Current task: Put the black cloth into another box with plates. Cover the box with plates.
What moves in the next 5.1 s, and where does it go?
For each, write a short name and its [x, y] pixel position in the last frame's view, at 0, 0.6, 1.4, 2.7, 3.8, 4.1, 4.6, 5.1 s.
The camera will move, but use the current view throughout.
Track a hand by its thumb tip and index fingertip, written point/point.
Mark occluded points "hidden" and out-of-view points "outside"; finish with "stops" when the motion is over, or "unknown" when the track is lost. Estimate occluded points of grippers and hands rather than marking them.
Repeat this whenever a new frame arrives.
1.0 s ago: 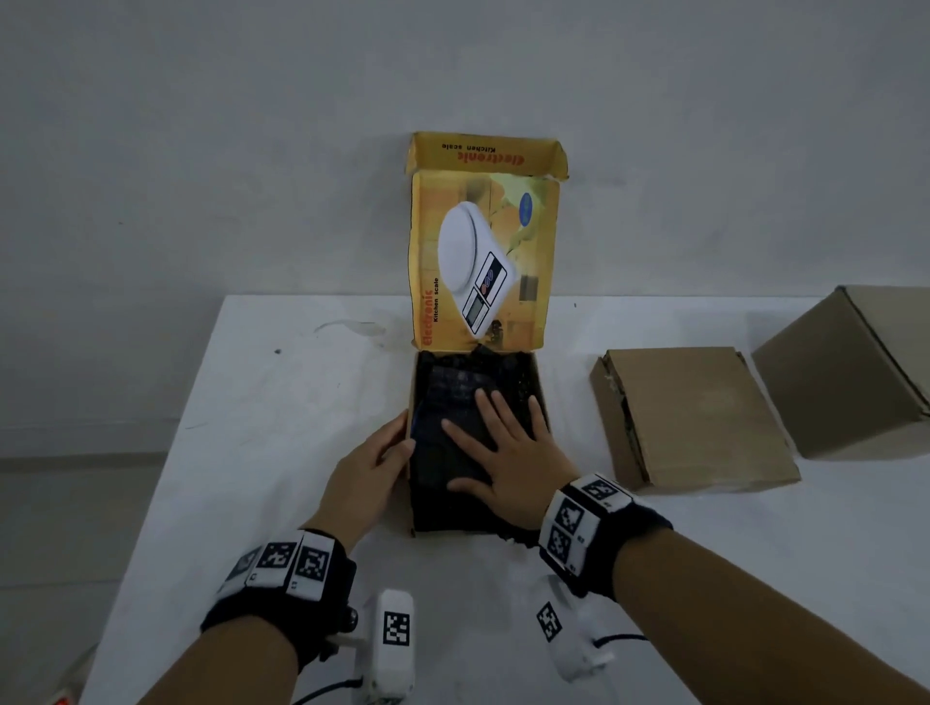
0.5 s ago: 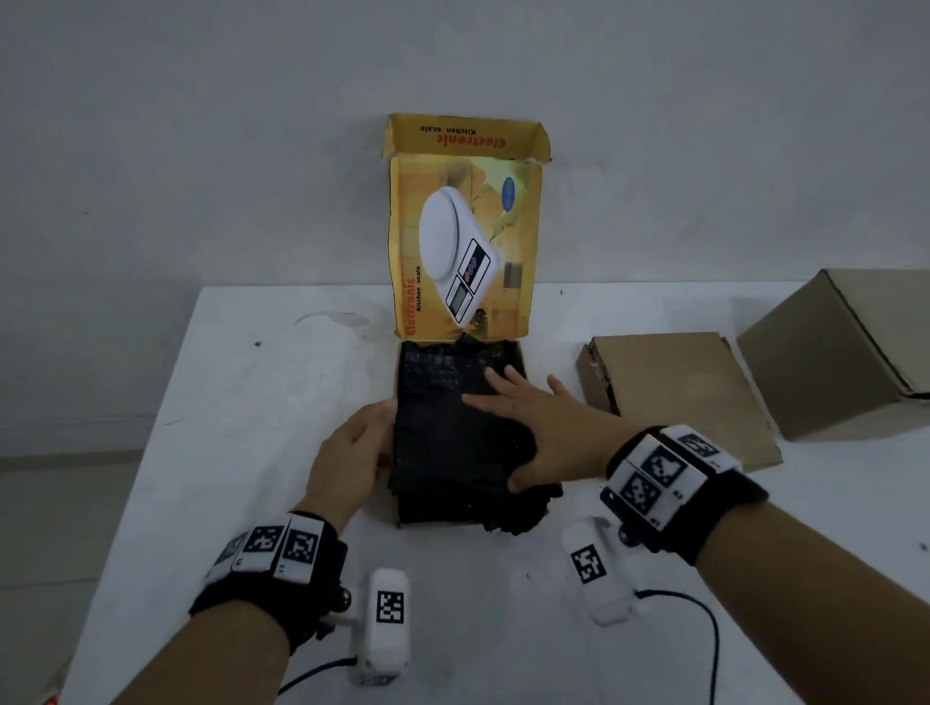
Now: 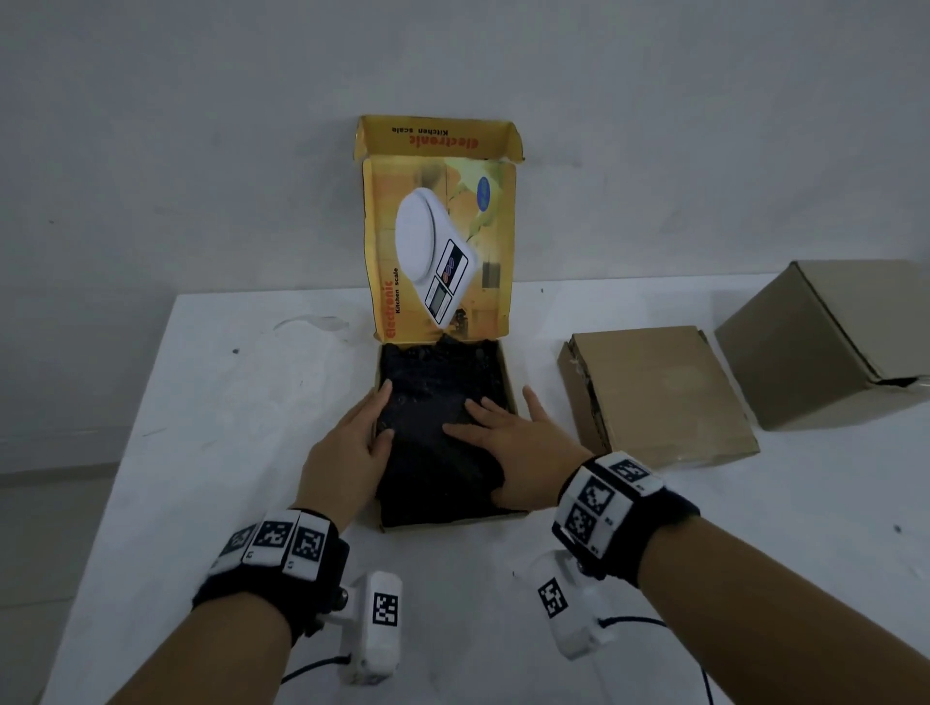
black cloth: [442, 432] [447, 433] [440, 433] [450, 457] hidden hidden hidden hidden
flat cardboard box with yellow-lined lid: [443, 384] [443, 384] [443, 384] [452, 421] [452, 450] stops
left hand: [387, 429]/[387, 375] [390, 428]/[391, 377] [386, 431]/[389, 377] [362, 362]/[369, 341] [401, 436]/[387, 390] [405, 447]/[387, 395] [413, 455]/[394, 403] [451, 475]/[414, 395]
right hand: [480, 494]/[441, 419] [498, 465]/[473, 424] [444, 516]/[438, 384] [502, 357]/[500, 348] [512, 432]/[519, 436] [512, 451]/[522, 459] [509, 476]/[522, 462] [522, 491]/[531, 508]

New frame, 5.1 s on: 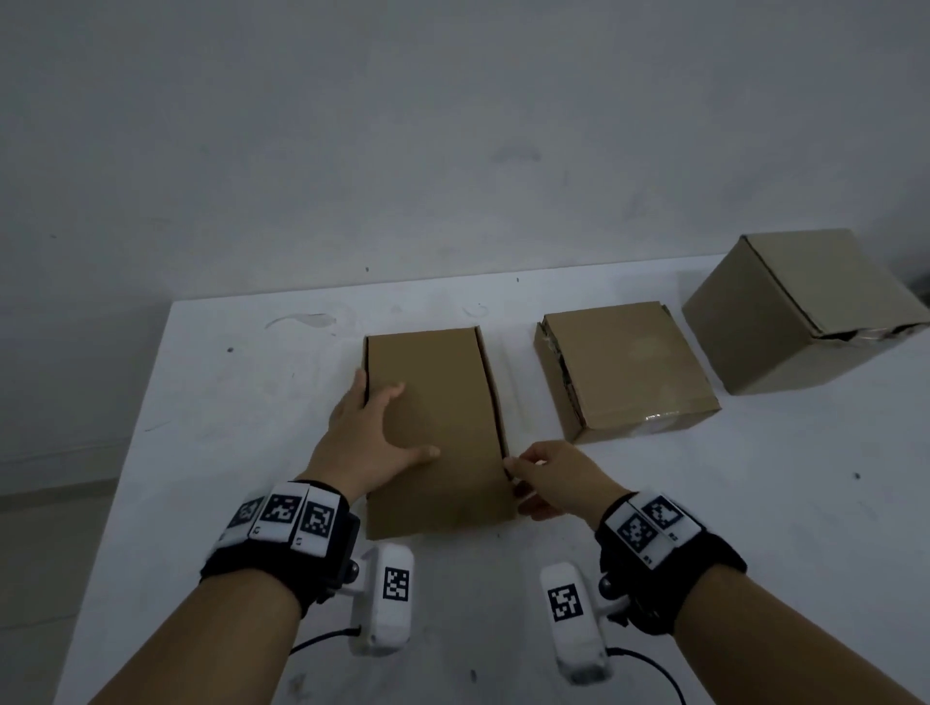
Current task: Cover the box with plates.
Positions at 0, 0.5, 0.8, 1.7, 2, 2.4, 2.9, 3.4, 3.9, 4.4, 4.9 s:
flat cardboard box with yellow-lined lid: [434, 430] [438, 429] [438, 428] [438, 418] [435, 415] [436, 413] [435, 410] [428, 417] [429, 417] [426, 414] [434, 409]
left hand: [436, 448]/[400, 379] [466, 458]/[398, 379] [465, 459]/[400, 379] [458, 458]/[400, 373] [458, 459]/[399, 374] [460, 462]/[400, 377] [346, 475]/[358, 468] [363, 514]/[361, 511] [374, 526]/[361, 481] [359, 491]/[367, 415] [394, 431]/[375, 393]
right hand: [503, 459]/[513, 476] [514, 511]/[518, 491] [511, 509]/[522, 487] [491, 493]/[510, 474] [500, 530]/[521, 496] [498, 510]/[487, 425] [428, 494]/[419, 415] [419, 495]/[413, 418] [421, 498]/[413, 419] [435, 512]/[432, 405] [463, 490]/[506, 386]

